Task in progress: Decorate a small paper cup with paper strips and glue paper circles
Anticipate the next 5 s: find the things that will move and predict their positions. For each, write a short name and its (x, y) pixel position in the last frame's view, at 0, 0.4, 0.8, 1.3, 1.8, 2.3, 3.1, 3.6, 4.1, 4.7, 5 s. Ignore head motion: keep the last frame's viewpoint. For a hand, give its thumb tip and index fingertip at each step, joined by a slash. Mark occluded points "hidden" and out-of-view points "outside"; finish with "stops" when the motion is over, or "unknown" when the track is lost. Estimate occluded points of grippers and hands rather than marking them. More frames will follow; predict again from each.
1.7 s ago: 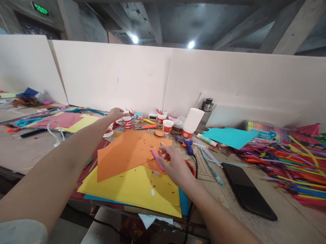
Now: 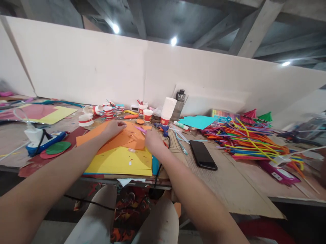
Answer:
pink pen: (142, 130) (147, 133) (152, 137) (154, 132) (171, 135) hidden hidden hidden hidden hidden hidden
left hand: (126, 126)/(126, 127) (123, 125)/(123, 126) (122, 124)/(123, 123) (124, 125)/(126, 126) (128, 126)/(127, 128) (127, 126)/(127, 129) (126, 115)/(126, 119) (126, 115)/(125, 119) (132, 113)/(135, 119) (133, 115)/(138, 122) (135, 119)/(138, 122)

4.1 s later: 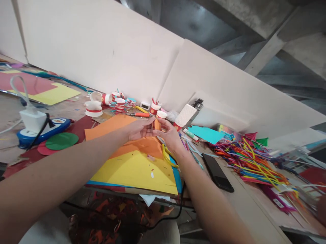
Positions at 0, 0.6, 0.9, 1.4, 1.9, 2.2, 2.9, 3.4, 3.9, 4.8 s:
red paper circle: hidden hidden hidden hidden hidden hidden (165, 125) (162, 128) (152, 147) (152, 147)
left hand: (157, 115)/(159, 122) (158, 118)/(161, 126) (158, 122)/(162, 126) (153, 119)/(155, 123) (158, 123)/(158, 128) (157, 122)/(159, 127) (156, 125)/(160, 127) (158, 122)/(159, 125) (161, 131)/(164, 126) (155, 128)/(158, 124)
right hand: (153, 129)/(156, 119) (161, 131)/(161, 121) (160, 130)/(160, 122) (156, 132)/(161, 123) (156, 135)/(156, 125) (160, 131)/(158, 126) (168, 127)/(165, 129) (165, 128)/(162, 127) (165, 128)/(162, 126) (177, 138)/(177, 136)

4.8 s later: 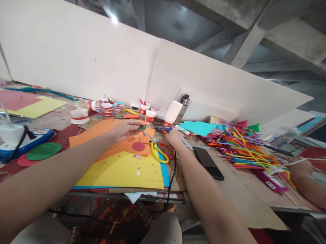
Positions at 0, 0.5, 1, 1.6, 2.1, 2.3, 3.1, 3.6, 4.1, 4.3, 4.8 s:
blue hot glue gun: (165, 129) (173, 118) (159, 118) (156, 121) stops
layered orange, green and red paper circles: (141, 125) (135, 117) (135, 118) (137, 118) (138, 118) (138, 119) (136, 118) (137, 117) (140, 118) (139, 118) (136, 115)
left hand: (140, 127)/(143, 123) (131, 120)/(134, 118) (131, 119)/(135, 119) (139, 118)/(142, 118) (139, 118)/(142, 118) (137, 117)/(141, 116) (136, 115)/(140, 114) (136, 115)/(140, 114) (138, 115)/(141, 116) (138, 116)/(142, 116) (134, 112)/(138, 113)
right hand: (167, 135)/(168, 133) (168, 127)/(170, 123) (157, 128)/(156, 122) (154, 129)/(153, 123) stops

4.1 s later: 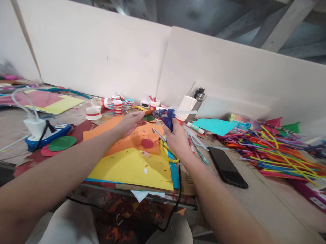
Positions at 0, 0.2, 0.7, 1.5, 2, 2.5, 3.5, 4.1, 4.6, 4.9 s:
left hand: (146, 112)/(150, 113) (146, 112)/(151, 113) (142, 109)/(147, 109) (145, 111)/(150, 113) (144, 110)/(150, 112) (142, 107)/(148, 107) (141, 106)/(146, 106) (142, 107)/(148, 107) (145, 109)/(151, 109) (144, 109)/(150, 109)

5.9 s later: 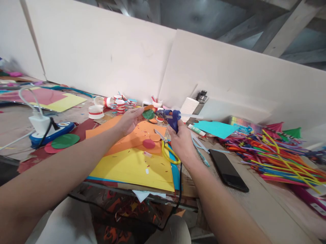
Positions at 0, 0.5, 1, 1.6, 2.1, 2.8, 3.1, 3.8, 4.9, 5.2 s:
blue hot glue gun: (172, 118) (167, 120) (168, 120) (166, 120) hidden hidden hidden hidden (189, 138) (189, 138)
layered orange, green and red paper circles: (148, 111) (147, 109) (146, 109) (149, 112) (146, 109) (154, 115) (160, 122) (160, 126) (158, 127) (159, 130)
left hand: (144, 107)/(150, 108) (143, 106)/(149, 105) (143, 105)/(149, 105) (147, 109)/(152, 109) (141, 106)/(146, 105) (149, 114)/(155, 114) (154, 120)/(162, 122) (161, 126)/(161, 128) (161, 126)/(158, 128) (163, 126)/(159, 131)

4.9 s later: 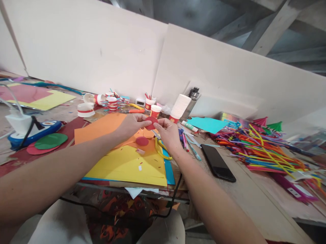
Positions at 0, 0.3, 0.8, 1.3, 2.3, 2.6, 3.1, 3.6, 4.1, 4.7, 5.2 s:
left hand: (153, 122)/(151, 124) (155, 123)/(151, 128) (159, 129)/(154, 132) (158, 133)/(155, 133) (153, 124)/(148, 128) (153, 123)/(148, 128) (151, 118)/(151, 122) (149, 114)/(150, 119) (150, 117)/(152, 116) (152, 125)/(154, 114) (153, 125)/(156, 119)
right hand: (153, 122)/(154, 125) (155, 121)/(155, 125) (155, 121)/(154, 125) (153, 122)/(153, 125) (154, 122)/(156, 128) (153, 122)/(154, 127) (155, 124)/(158, 115) (160, 123)/(156, 116) (155, 124)/(156, 123) (152, 123)/(153, 123) (152, 123)/(153, 124)

